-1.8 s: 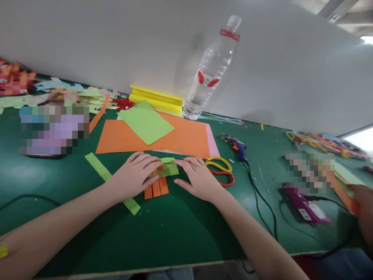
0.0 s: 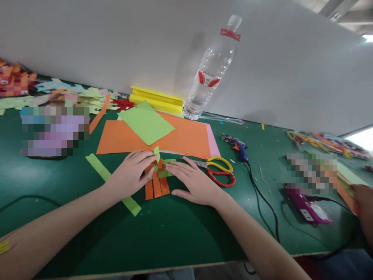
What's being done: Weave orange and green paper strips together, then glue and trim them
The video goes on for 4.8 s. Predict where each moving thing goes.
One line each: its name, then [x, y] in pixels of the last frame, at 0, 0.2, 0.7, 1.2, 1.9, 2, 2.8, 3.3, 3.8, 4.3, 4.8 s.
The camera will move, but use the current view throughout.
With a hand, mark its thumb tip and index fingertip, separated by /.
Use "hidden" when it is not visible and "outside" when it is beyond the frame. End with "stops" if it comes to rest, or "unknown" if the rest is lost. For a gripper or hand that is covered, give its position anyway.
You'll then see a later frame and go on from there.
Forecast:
blue hot glue gun: [238, 145] [238, 145] [238, 145] [238, 145] [238, 145] [238, 145] [238, 145] [237, 134] [196, 142] [187, 147] [185, 147]
left hand: [154, 168]/[159, 158] [151, 169]/[158, 158] [152, 171]/[158, 159] [153, 171]/[158, 158] [152, 169]/[157, 159] [152, 168]/[158, 158] [151, 165]/[156, 157] [150, 163]/[155, 156] [149, 162]/[155, 153] [148, 156]/[150, 158] [147, 159]/[151, 160]
right hand: [172, 194]/[164, 169] [171, 197]/[163, 172] [169, 195]/[163, 171] [167, 198]/[161, 173] [183, 177]/[176, 162] [200, 161]/[194, 153] [242, 151]/[243, 151] [239, 144]/[241, 140] [197, 155]/[206, 142] [191, 159]/[196, 146] [190, 158]/[194, 146]

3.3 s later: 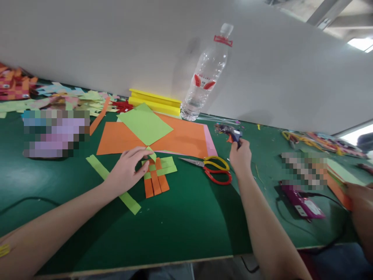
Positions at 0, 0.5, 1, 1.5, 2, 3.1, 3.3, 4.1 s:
blue hot glue gun: [232, 134] [193, 142] [184, 146] [182, 146] stops
right hand: [234, 143]/[237, 140] [194, 154]/[203, 142] [188, 158]/[194, 146] [188, 158]/[192, 145] stops

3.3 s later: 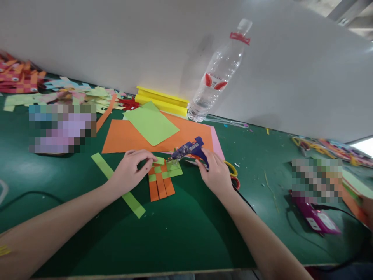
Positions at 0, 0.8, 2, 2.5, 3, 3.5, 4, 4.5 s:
blue hot glue gun: [192, 149] [190, 150] [199, 147] [204, 146] [202, 148] [203, 148] [217, 141] [243, 135]
left hand: [152, 161]/[156, 163] [152, 161]/[156, 163] [152, 161]/[156, 164] [153, 162]/[156, 164] [155, 165]/[159, 165] [155, 165]/[159, 166] [155, 166]/[160, 166] [154, 167]/[161, 152]
right hand: [198, 161]/[200, 149] [198, 161]/[199, 150] [202, 159]/[208, 147] [205, 159]/[212, 146] [205, 159]/[210, 147] [208, 159]/[210, 148] [218, 154]/[225, 142] [236, 147]/[252, 138]

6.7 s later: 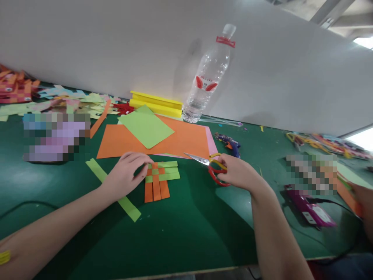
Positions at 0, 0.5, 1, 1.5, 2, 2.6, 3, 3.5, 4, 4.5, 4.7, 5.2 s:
scissors with red and yellow handles: [213, 166] [198, 169] [196, 169] [204, 168] [198, 168] [206, 168] [196, 169] [202, 164] [200, 167] [200, 167] [200, 167] [207, 155]
left hand: [147, 167]/[152, 165] [154, 172]/[152, 164] [155, 177]/[154, 164] stops
right hand: [222, 174]/[219, 167] [203, 171]/[203, 164] [202, 171]/[201, 167] [215, 169]/[204, 163] [209, 167]/[201, 163] [217, 169]/[205, 163] [205, 169]/[201, 165] [210, 167]/[202, 160] [212, 168]/[203, 163] [211, 167]/[202, 163] [211, 166]/[201, 163] [207, 161]/[215, 152]

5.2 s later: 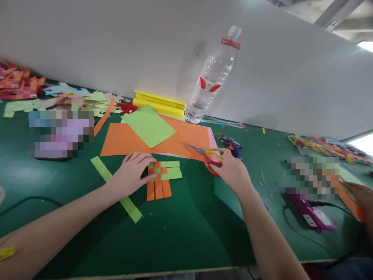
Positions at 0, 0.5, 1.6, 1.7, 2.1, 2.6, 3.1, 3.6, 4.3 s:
orange and green woven paper piece: [161, 177] [161, 177] [150, 168] [150, 169] [152, 172] [152, 174] [151, 177] [153, 178] [154, 172]
left hand: [157, 175]/[156, 164] [154, 171]/[153, 164] [144, 153]/[147, 154] [144, 154]/[147, 155] [148, 158]/[147, 159] [150, 161]/[150, 158] [152, 164]/[154, 161] [151, 165]/[153, 162] [150, 159]/[149, 158]
right hand: [209, 161]/[217, 153] [208, 158]/[206, 151] [172, 154]/[170, 151] [171, 154]/[169, 151] [169, 158]/[168, 155] [170, 158]/[168, 158] [168, 159]/[167, 159] [169, 160]/[167, 159] [181, 146]/[174, 148]

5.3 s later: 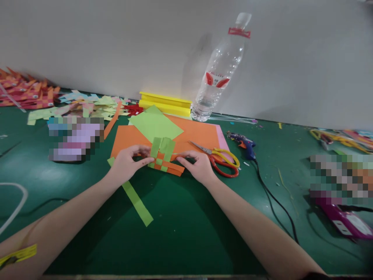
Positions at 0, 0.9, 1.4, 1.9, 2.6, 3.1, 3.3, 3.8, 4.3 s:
left hand: [154, 158]/[150, 152] [154, 160]/[148, 160] stops

